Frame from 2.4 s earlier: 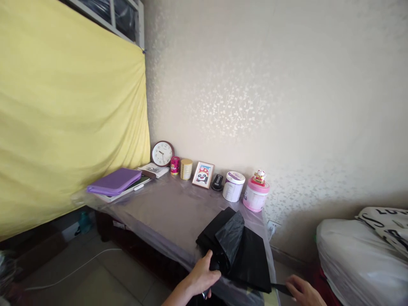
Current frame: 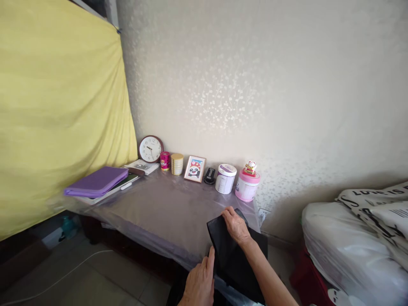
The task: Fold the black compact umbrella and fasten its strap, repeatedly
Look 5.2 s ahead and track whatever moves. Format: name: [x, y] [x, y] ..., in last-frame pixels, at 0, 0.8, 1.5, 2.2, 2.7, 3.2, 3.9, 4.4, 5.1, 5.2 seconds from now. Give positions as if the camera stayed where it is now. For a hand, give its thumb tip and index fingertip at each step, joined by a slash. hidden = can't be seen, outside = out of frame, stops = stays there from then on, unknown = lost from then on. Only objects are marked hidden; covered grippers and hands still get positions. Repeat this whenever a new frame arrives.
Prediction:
black compact umbrella: [233, 253] [234, 249] [233, 253] [232, 245] [231, 245] [231, 243] stops
left hand: [207, 282]/[214, 247] [206, 287]/[218, 249] [208, 282]/[217, 248] [213, 279]/[213, 243] [216, 275]/[211, 242] [215, 276]/[211, 244] [214, 278]/[212, 245] [216, 275]/[223, 246] [210, 275]/[221, 245] [210, 276]/[220, 245]
right hand: [225, 215]/[221, 215] [223, 236]/[217, 235] [232, 217]/[229, 220] unknown

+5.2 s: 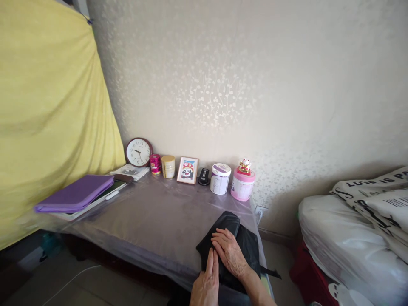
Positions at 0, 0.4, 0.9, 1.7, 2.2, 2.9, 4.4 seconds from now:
right hand: [217, 242]/[210, 241] [221, 220]/[217, 222] [245, 216]/[242, 216] [253, 246]/[249, 248] [236, 224]/[234, 225] [221, 221]/[221, 217] [223, 217]/[219, 218]

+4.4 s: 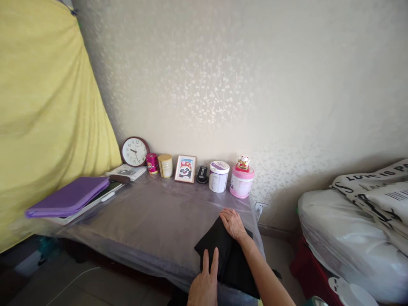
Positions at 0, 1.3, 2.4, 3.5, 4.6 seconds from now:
left hand: [208, 286]/[216, 250] [212, 274]/[208, 244] [211, 277]/[210, 247] [205, 285]/[222, 251] [201, 297]/[214, 246]
right hand: [222, 215]/[218, 217] [255, 240]/[253, 248] [235, 216]/[232, 216] [217, 223]/[213, 219] [222, 209]/[218, 208]

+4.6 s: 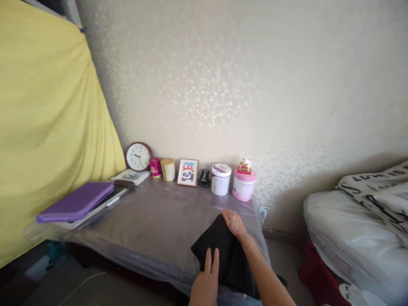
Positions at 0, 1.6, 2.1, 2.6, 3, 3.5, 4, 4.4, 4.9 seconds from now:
black compact umbrella: [223, 252] [233, 253] [230, 251] [234, 255] [234, 254] [231, 254] [228, 254] stops
left hand: [205, 303]/[217, 250] [210, 291]/[206, 245] [208, 293]/[210, 250] [210, 294]/[210, 250] [212, 294]/[212, 251] [212, 299]/[214, 259] [211, 297]/[215, 261] [210, 292]/[225, 259] [209, 285]/[222, 256]

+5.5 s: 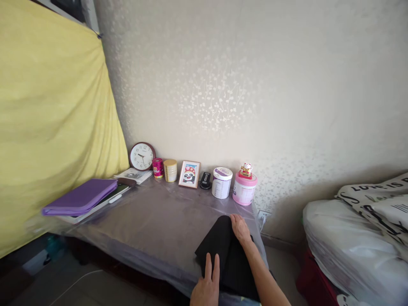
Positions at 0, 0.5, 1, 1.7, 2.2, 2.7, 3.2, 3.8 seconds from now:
left hand: [205, 291]/[218, 256] [203, 302]/[217, 256] [204, 305]/[215, 256] outside/[214, 257] [204, 304]/[213, 261] [207, 299]/[216, 259] [205, 294]/[214, 256] [205, 294]/[208, 252]
right hand: [232, 217]/[229, 218] [256, 250]/[253, 252] [244, 242]/[243, 246] [239, 234]/[239, 242] [218, 224]/[217, 224] [214, 227]/[214, 225] [214, 243]/[208, 242] [218, 222]/[213, 222]

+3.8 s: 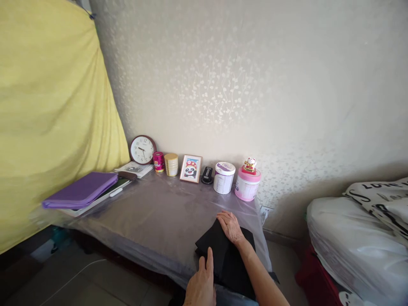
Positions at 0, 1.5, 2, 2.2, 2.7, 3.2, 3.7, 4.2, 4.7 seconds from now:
black compact umbrella: [226, 253] [239, 252] [228, 249] [227, 252] [233, 257] [230, 257] [229, 257] [226, 256] [226, 254]
left hand: [206, 291]/[210, 248] [223, 284]/[220, 264] [214, 274]/[211, 265] [219, 283]/[208, 263] [218, 283]/[206, 260] [215, 284]/[207, 261] [213, 287]/[205, 261] [211, 300]/[222, 258] [205, 294]/[219, 253]

